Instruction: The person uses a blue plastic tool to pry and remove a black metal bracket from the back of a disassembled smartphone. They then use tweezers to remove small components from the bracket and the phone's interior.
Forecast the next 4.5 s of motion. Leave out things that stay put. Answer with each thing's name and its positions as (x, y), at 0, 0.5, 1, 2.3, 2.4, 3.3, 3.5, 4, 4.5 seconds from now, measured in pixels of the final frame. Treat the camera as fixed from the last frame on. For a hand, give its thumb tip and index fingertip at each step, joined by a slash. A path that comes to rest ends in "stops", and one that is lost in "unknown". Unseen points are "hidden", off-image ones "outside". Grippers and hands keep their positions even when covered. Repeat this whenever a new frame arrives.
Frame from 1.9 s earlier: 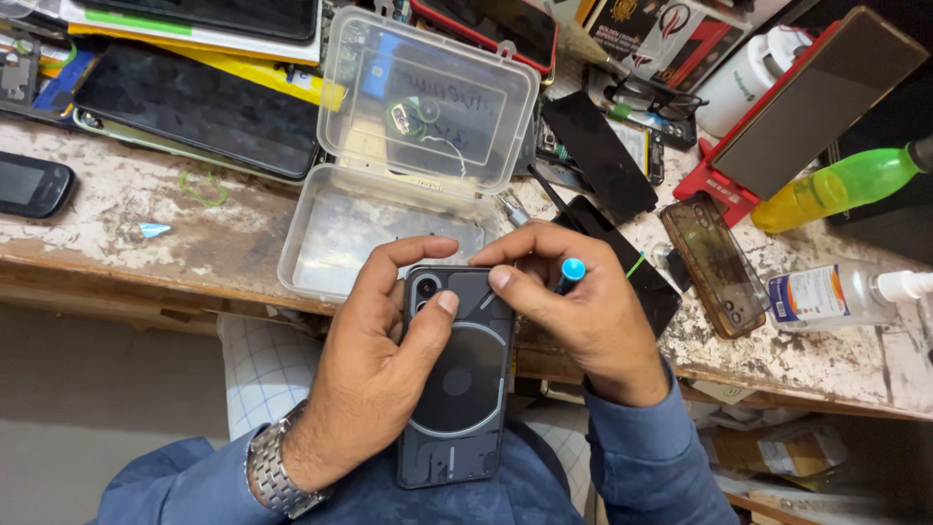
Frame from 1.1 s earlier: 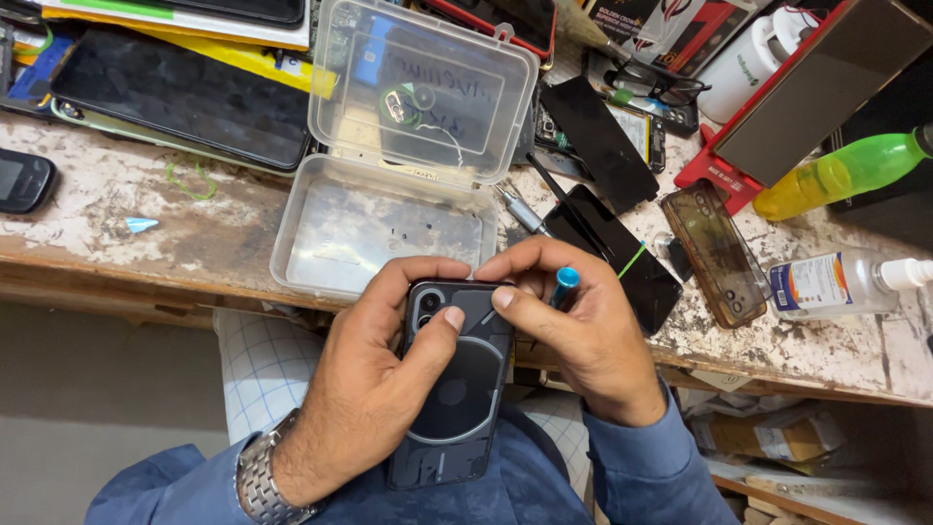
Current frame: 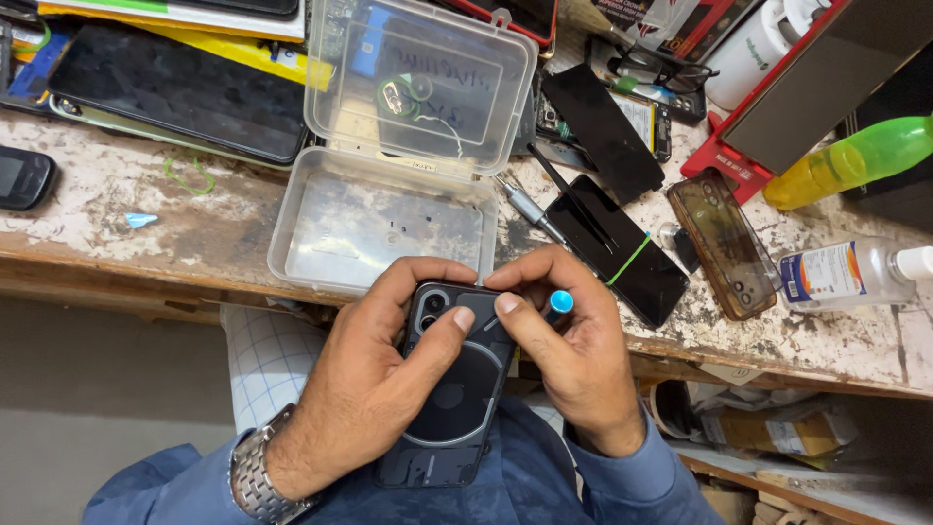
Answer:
blue-capped screwdriver tool: (560, 303) (562, 331) (553, 352) (563, 326) (560, 324) (566, 320) (565, 305) stops
small black corner bracket: (493, 312) (479, 303) (477, 302) (477, 313) (476, 312) (477, 310) (480, 308) (488, 314) (491, 315)
left hand: (465, 317)/(469, 279) (463, 327)/(473, 274) (463, 327)/(469, 275) (457, 338)/(465, 277) (457, 336)/(465, 278) (458, 334)/(461, 281) (461, 334)/(462, 277) (472, 312)/(466, 302) (469, 309)/(457, 313)
right hand: (502, 301)/(495, 285) (500, 304)/(500, 281) (485, 324)/(501, 293) (494, 327)/(506, 304) (493, 324)/(505, 301) (494, 312)/(517, 275) (503, 312)/(507, 272) (502, 318)/(509, 285) (495, 331)/(505, 285)

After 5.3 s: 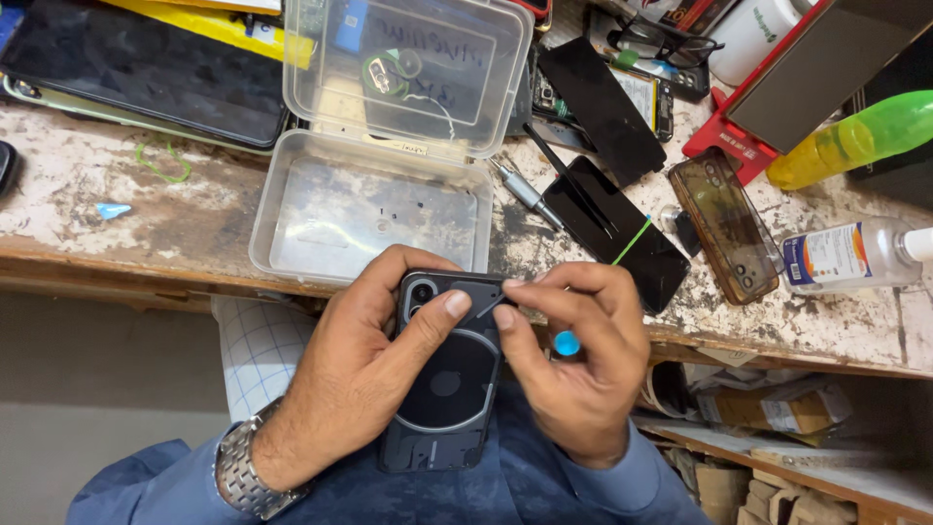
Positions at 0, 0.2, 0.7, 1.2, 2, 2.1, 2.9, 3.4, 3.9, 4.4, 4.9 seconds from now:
dark smartphone with exposed back: (445, 373) (446, 373) (449, 366) (419, 252) (435, 236) (449, 244) (455, 251) (460, 250) (451, 247) (445, 248) (441, 247)
blue-capped screwdriver tool: (566, 344) (555, 343) (580, 308) (655, 272) (636, 284) (634, 283) (618, 190) (616, 185) (613, 162) (599, 174) (561, 211)
small black corner bracket: (496, 298) (489, 297) (495, 302) (563, 250) (562, 249) (564, 243) (515, 157) (511, 161) (504, 155) (497, 148) (487, 139)
left hand: (458, 302)/(459, 287) (461, 315)/(462, 283) (458, 359)/(453, 293) (417, 226)/(408, 155) (435, 217)/(424, 128) (449, 229)/(441, 139) (461, 233)/(454, 143) (465, 235)/(460, 157) (457, 233)/(453, 163) (455, 222)/(447, 157) (447, 215)/(437, 142)
right hand: (502, 313)/(517, 287) (488, 314)/(509, 283) (506, 321)/(528, 314) (583, 254)/(581, 230) (577, 258)/(576, 230) (575, 254)/(587, 218) (525, 179)/(546, 154) (525, 173)/(536, 137) (518, 165)/(522, 138) (512, 155)/(517, 122) (497, 182)/(512, 127)

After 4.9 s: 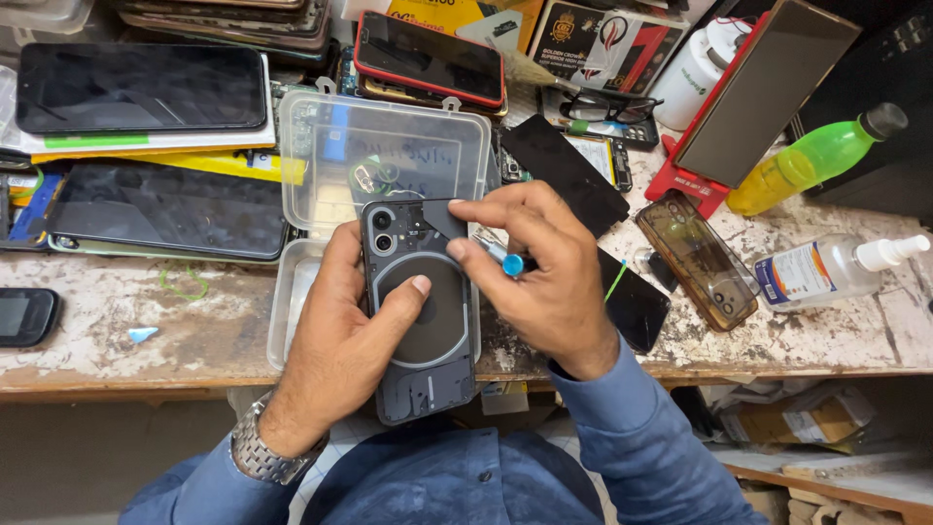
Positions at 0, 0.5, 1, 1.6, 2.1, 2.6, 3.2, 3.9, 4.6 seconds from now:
dark smartphone with exposed back: (420, 311) (422, 309) (428, 300) (414, 302) (404, 281) (430, 249) (423, 227) (412, 221) (407, 215)
blue-capped screwdriver tool: (512, 264) (512, 266) (502, 263) (505, 264) (562, 299) (557, 291) (553, 277) (548, 295) (547, 295)
dark notched cover plate: hidden hidden hidden hidden (436, 359) (465, 344) (473, 316) (466, 306) (462, 301)
left hand: (419, 282)/(405, 226) (425, 286)/(411, 229) (415, 293)/(403, 214) (387, 267)/(398, 223) (367, 247)/(374, 202) (397, 240)/(398, 179) (438, 315)/(390, 201) (428, 309)/(382, 193) (426, 308)/(360, 188)
right hand: (457, 249)/(459, 205) (463, 249)/(461, 200) (465, 235)/(455, 190) (466, 239)/(457, 200) (519, 273)/(500, 266) (484, 294)/(492, 298) (491, 272)/(497, 290) (484, 300)/(483, 303) (486, 303)/(485, 303)

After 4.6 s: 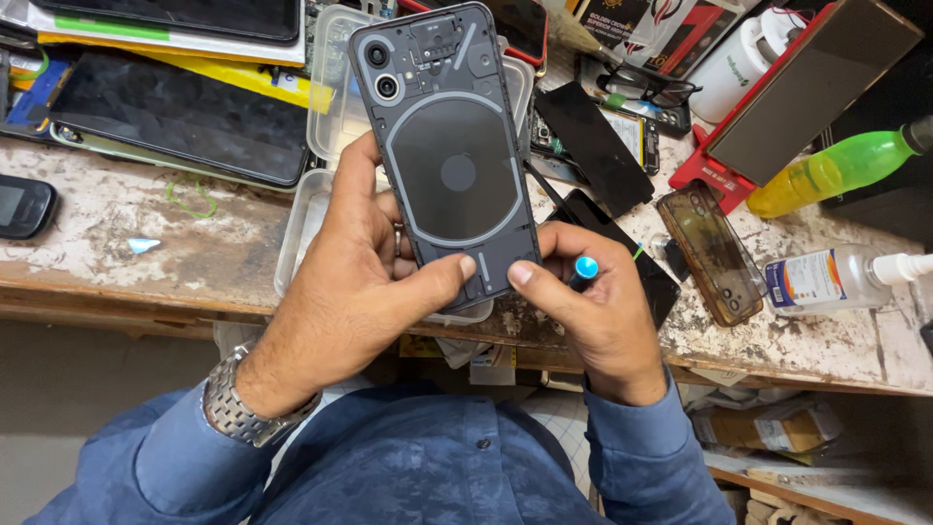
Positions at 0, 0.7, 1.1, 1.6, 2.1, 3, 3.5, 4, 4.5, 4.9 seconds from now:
dark smartphone with exposed back: (450, 160) (445, 165) (449, 164) (448, 159) (452, 164) (445, 153) (443, 149) (441, 143) (443, 152) (448, 154)
blue-capped screwdriver tool: (585, 270) (587, 268) (578, 265) (581, 267) (578, 271) (558, 304) (553, 307) (580, 322) (574, 330) (592, 323)
small black corner bracket: hidden hidden hidden (515, 274) (526, 252) (550, 208) (548, 207) (561, 217) (562, 223) (568, 224)
dark notched cover plate: (496, 262) (491, 256) (489, 261) (481, 259) (488, 260) (499, 248) (498, 245) (503, 241) (510, 245) (552, 252)
left hand: (460, 263)/(406, 121) (463, 260)/(417, 127) (470, 274)/(414, 124) (475, 279)/(410, 110) (463, 254)/(417, 129) (452, 231)/(417, 133) (450, 232)/(409, 131) (456, 260)/(404, 134) (479, 264)/(406, 138) (473, 261)/(410, 135)
right hand: (518, 269)/(516, 269) (536, 265)/(517, 263) (509, 281)/(510, 278) (530, 271)/(518, 263) (509, 284)/(511, 272) (484, 274)/(539, 217) (476, 282)/(534, 213) (527, 271)/(550, 229) (498, 296)/(550, 231) (547, 264)/(559, 237)

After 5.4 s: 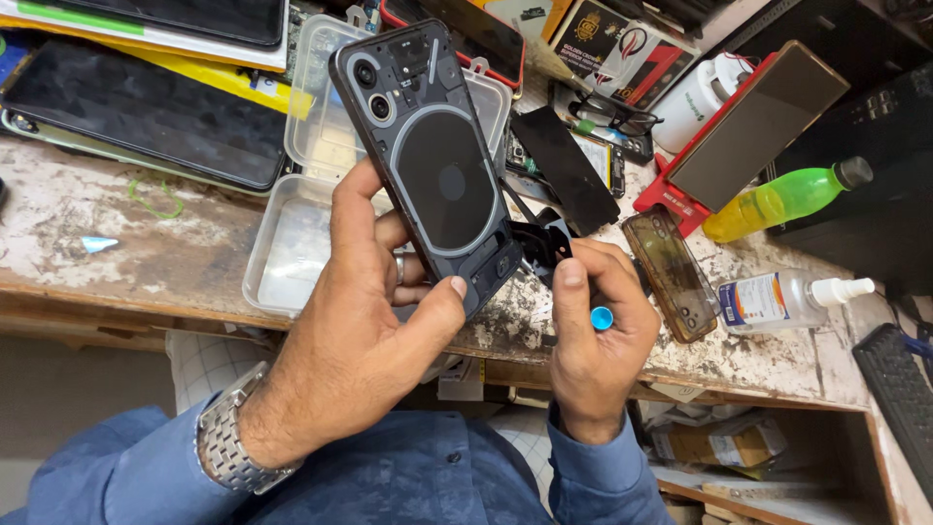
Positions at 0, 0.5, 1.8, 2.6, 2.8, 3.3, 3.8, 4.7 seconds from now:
dark smartphone with exposed back: (434, 172) (435, 170) (398, 188) (393, 191) (386, 192) (383, 201) (380, 202) (375, 208)
blue-capped screwdriver tool: (601, 318) (599, 317) (515, 320) (545, 313) (535, 295) (518, 276) (543, 295) (533, 315)
small black corner bracket: (557, 229) (556, 229) (483, 229) (511, 217) (487, 214) (471, 205) (493, 222) (490, 234)
dark notched cover plate: (538, 251) (538, 248) (460, 260) (451, 261) (443, 262) (437, 261) (432, 270) (428, 285)
left hand: (458, 285)/(396, 150) (457, 286)/(400, 153) (425, 256)/(373, 165) (406, 257)/(357, 164) (399, 257)/(351, 161) (400, 267)/(355, 173) (396, 272)/(348, 173) (386, 278)/(340, 181)
right hand: (566, 262)/(555, 256) (565, 265)/(554, 252) (438, 289)/(471, 240) (491, 274)/(497, 232) (472, 267)/(475, 226) (462, 253)/(461, 221) (479, 277)/(484, 236) (473, 289)/(481, 245)

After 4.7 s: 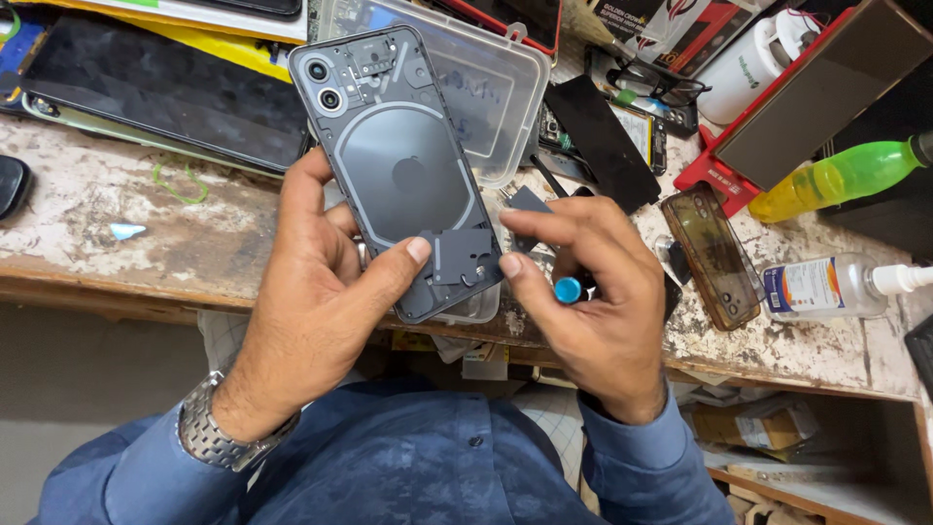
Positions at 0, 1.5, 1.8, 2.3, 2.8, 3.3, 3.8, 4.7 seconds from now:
blue-capped screwdriver tool: (569, 290) (615, 288) (620, 292) (619, 296) (568, 339) (543, 341) (602, 324) (580, 279)
small black corner bracket: (525, 201) (570, 244) (568, 231) (580, 254) (526, 273) (514, 272) (546, 262) (524, 275)
left hand: (413, 247)/(366, 142) (420, 262)/(376, 144) (422, 264)/(376, 145) (413, 259)/(369, 142) (413, 257)/(365, 143) (417, 254)/(365, 139) (424, 254)/(371, 137) (410, 244)/(358, 131)
right hand: (505, 260)/(515, 214) (558, 247)/(563, 231) (571, 250)/(597, 223) (568, 255)/(576, 243) (552, 310)/(499, 275) (537, 320)/(481, 274) (555, 272)/(572, 245) (537, 252)/(539, 235)

